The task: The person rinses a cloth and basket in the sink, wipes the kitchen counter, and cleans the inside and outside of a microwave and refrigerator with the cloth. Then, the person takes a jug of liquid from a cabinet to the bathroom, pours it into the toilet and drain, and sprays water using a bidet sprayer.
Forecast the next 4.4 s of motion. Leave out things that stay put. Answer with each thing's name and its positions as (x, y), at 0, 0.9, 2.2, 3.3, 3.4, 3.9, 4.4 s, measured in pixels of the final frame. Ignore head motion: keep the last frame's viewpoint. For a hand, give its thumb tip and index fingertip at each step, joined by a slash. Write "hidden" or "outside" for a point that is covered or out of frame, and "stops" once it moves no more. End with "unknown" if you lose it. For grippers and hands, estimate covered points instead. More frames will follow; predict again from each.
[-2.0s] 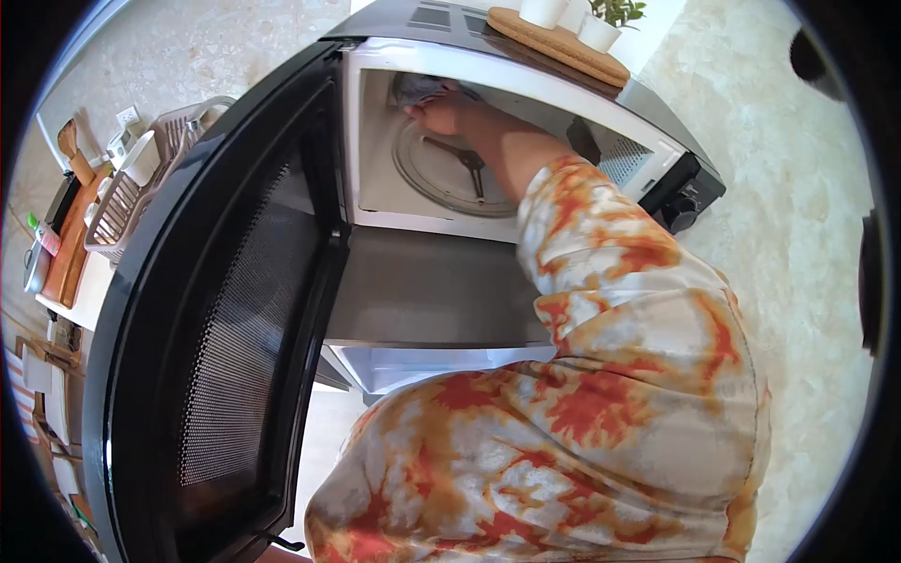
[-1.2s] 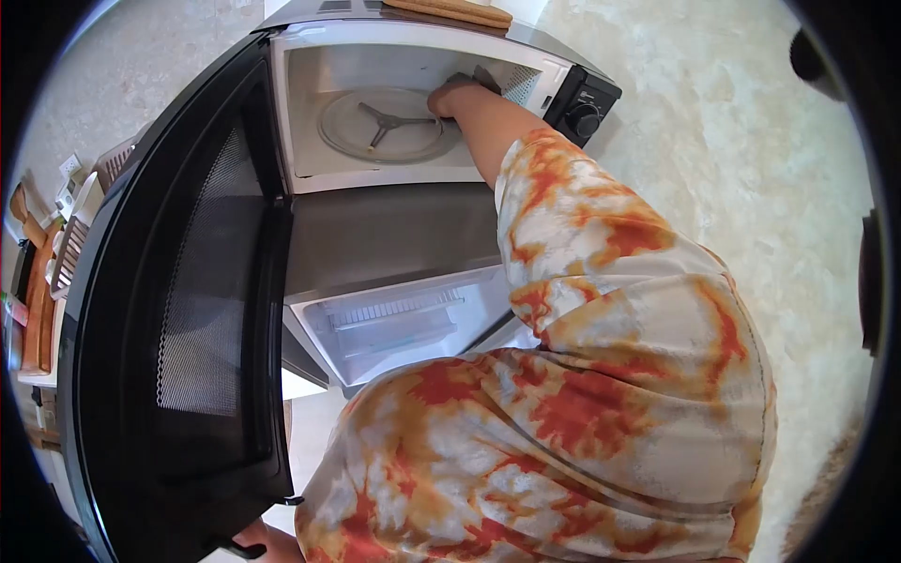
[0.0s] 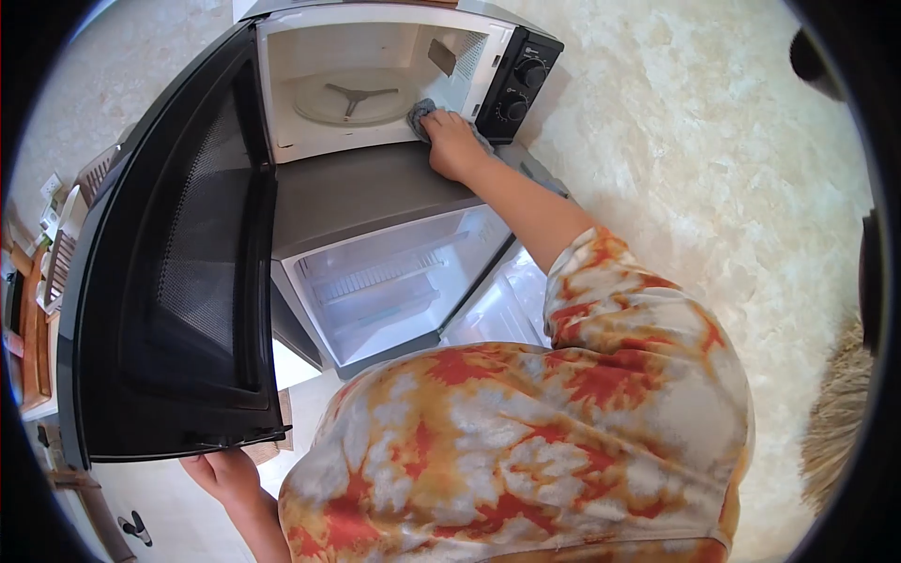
gray cleaning cloth: (427, 118) (353, 95) (345, 128) (343, 110) (364, 107) (394, 138) (436, 178)
black microwave door: (190, 260) (178, 237) stops
left hand: (193, 425)/(195, 410) (307, 396)/(310, 382) (353, 134)/(304, 111) (368, 128)/(324, 90) (363, 133)/(322, 100) (351, 129)/(315, 103) (309, 381)/(309, 369)
right hand: (438, 137)/(425, 116) (349, 47)/(367, 41) (342, 126)/(329, 120) (337, 115)/(323, 101) (353, 101)/(346, 88) (395, 122)/(379, 117) (430, 178)/(426, 153)

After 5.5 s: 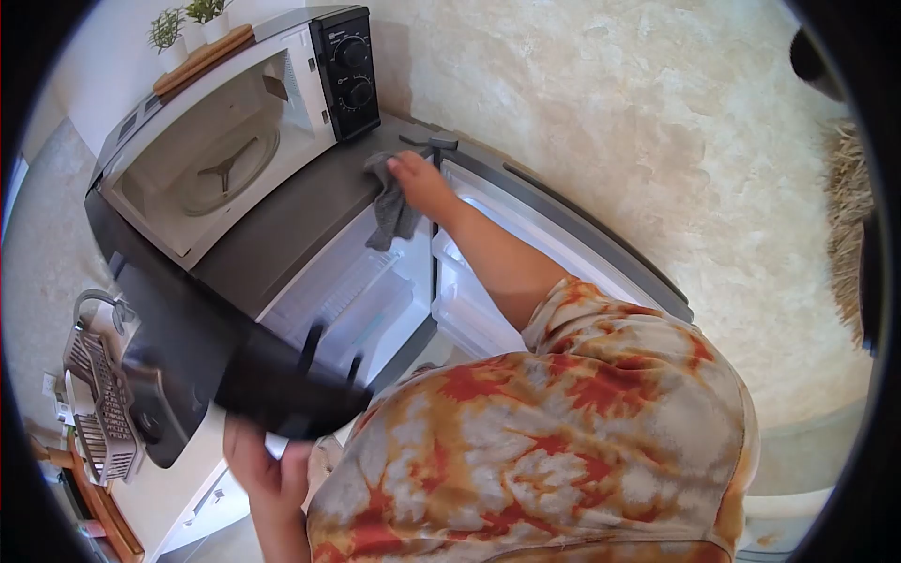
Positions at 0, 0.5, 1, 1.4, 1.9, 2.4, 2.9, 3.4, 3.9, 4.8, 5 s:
gray cleaning cloth: (390, 200) (464, 50) (365, 33) (272, 77) (286, 89) (254, 115) (271, 205) (300, 185) (275, 243) (332, 267) (379, 277)
black microwave door: (218, 345) (220, 150) (202, 172) stops
left hand: (297, 432)/(267, 397) (339, 108)/(319, 117) (141, 119)/(140, 123) (82, 218)/(84, 194) (68, 214)/(94, 180) (73, 213)/(95, 180) (75, 219)/(95, 181) (73, 217)/(93, 182) (86, 225)/(94, 180) (162, 270)/(153, 251) (317, 338)/(318, 324)
right hand: (392, 160)/(388, 162) (506, 23)/(484, 14) outside (171, 121)/(164, 99) (236, 112)/(257, 71) (221, 117)/(247, 83) (246, 172)/(287, 160) (275, 161)/(324, 134) (246, 278)/(256, 230) (295, 296)/(290, 290) (386, 279)/(372, 291)

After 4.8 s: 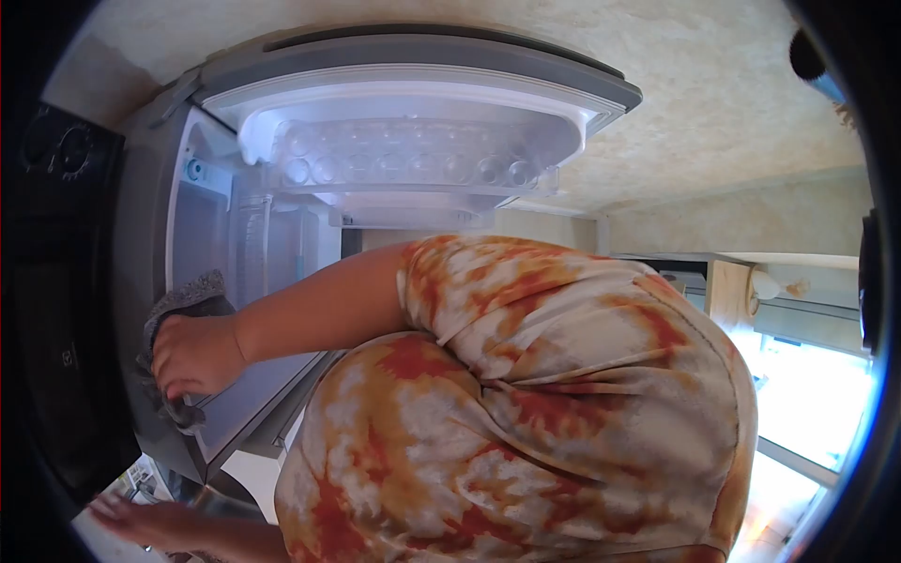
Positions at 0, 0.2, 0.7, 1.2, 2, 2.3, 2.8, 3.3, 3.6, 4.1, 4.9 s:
gray cleaning cloth: (180, 331) (216, 303) (300, 243) (322, 177) (308, 199) (335, 192) (299, 191) (303, 193) (326, 205) (268, 233) (307, 148)
left hand: (112, 501)/(96, 493) (241, 385)/(231, 367) (306, 218)/(299, 202) (312, 156)/(323, 138) (290, 175)/(300, 154) (325, 162)/(333, 141) (284, 175)/(288, 156) (281, 173)/(288, 150) (313, 201)/(321, 185) (219, 233)/(228, 206) (346, 162)/(312, 148)
right hand: (179, 397)/(174, 391) (220, 301)/(226, 317) (540, 62)/(514, 40) (523, 73)/(496, 41) (350, 192)/(324, 165) (354, 194)/(327, 165) (345, 189)/(321, 141) (341, 158)/(326, 126) (343, 153)/(327, 120) (345, 152)/(329, 122) (355, 126)/(340, 106)

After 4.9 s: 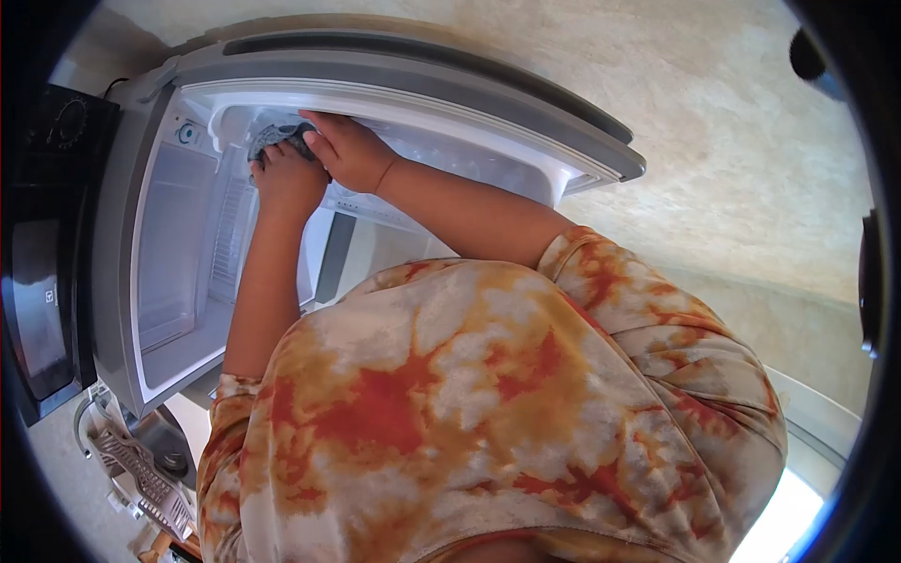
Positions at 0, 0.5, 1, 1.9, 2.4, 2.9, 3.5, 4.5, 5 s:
gray cleaning cloth: (279, 141) (322, 182) (290, 200) (406, 163) (454, 169) (457, 159) (474, 170) (440, 190) (430, 206)
gray refrigerator door: (405, 129) (405, 129) (405, 129) (405, 129) (405, 129) (405, 129) (405, 129) (405, 129) (415, 151)
left hand: (313, 161)/(285, 140) (383, 194)/(391, 166) (249, 159)/(268, 131) (285, 145)/(299, 113) (288, 144)/(301, 112) (291, 144)/(302, 118) (293, 144)/(304, 119) (292, 142)/(302, 126) (337, 301)/(341, 289)
right hand: (309, 136)/(303, 110) (343, 146)/(327, 121) (280, 187)/(301, 156) (402, 174)/(423, 134) (382, 167)/(398, 154) (440, 187)/(439, 167) (441, 195)/(478, 166) (443, 198)/(460, 200) (435, 218)/(449, 210)

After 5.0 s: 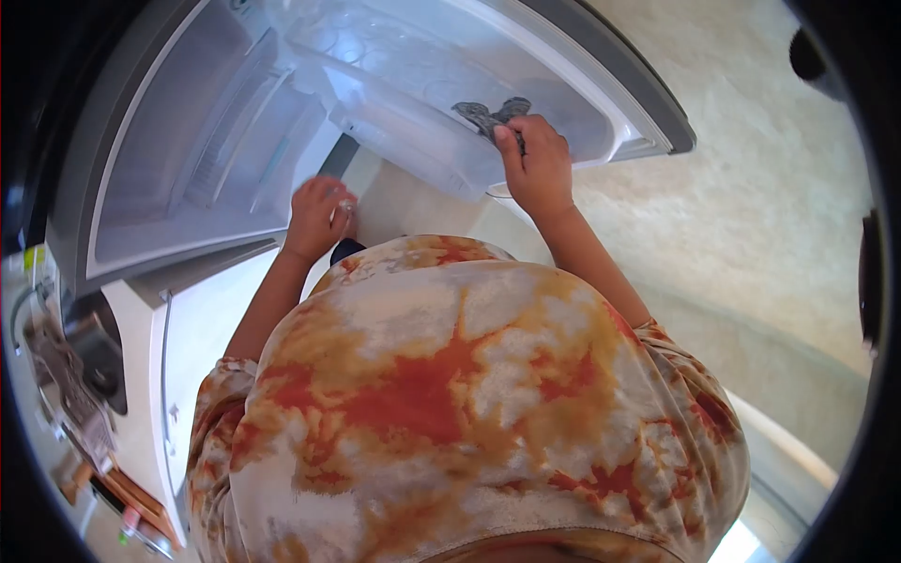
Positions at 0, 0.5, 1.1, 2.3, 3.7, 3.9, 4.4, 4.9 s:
gray cleaning cloth: (494, 118) (479, 129) (481, 125) (498, 129) (477, 126) (477, 127) (485, 99) (563, 229)
gray refrigerator door: (479, 77) (460, 61) (460, 59) (482, 66) (470, 80) (469, 83) (465, 77) (497, 89)
left hand: (340, 205)/(350, 193) (308, 270)/(309, 256) (138, 194)/(135, 188) (354, 115)/(393, 115) (133, 214)/(144, 196) (131, 214)/(149, 196) (133, 209)/(151, 195) (186, 238)/(189, 232)
right hand: (498, 130)/(509, 130) (479, 138)/(499, 133) (485, 123)/(501, 123) (496, 151)/(507, 134) (473, 137)/(487, 123) (472, 138)/(488, 123) (490, 94)/(500, 89) (574, 200)/(563, 204)

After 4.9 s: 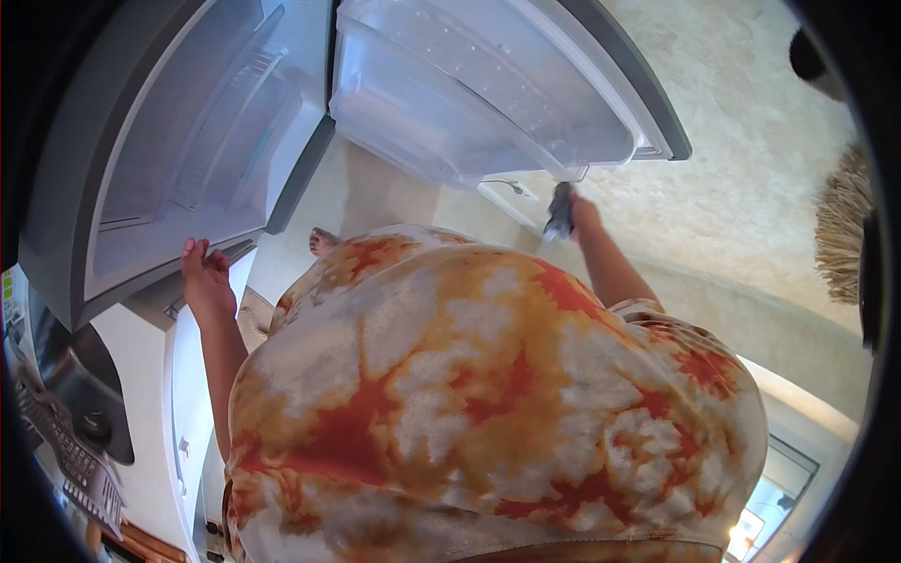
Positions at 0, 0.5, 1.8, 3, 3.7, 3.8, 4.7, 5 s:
gray cleaning cloth: (560, 211) (581, 173) (466, 196) outside (254, 145) (226, 182) (262, 213) (199, 446)
gray refrigerator door: (500, 84) (495, 94) (240, 96) stops
left hand: (194, 241)/(194, 234) (305, 247)/(295, 237) (261, 439)/(254, 431) (209, 325)/(195, 305) (237, 329)/(228, 310) (236, 335)/(228, 316) (238, 379)/(231, 371) (216, 442)/(186, 448)
right hand: (570, 185)/(559, 189) (585, 134)/(576, 136) (517, 185)/(436, 125) outside (274, 153)/(251, 165) (247, 186)/(224, 200) (275, 219)/(272, 229) (184, 422)/(173, 452)

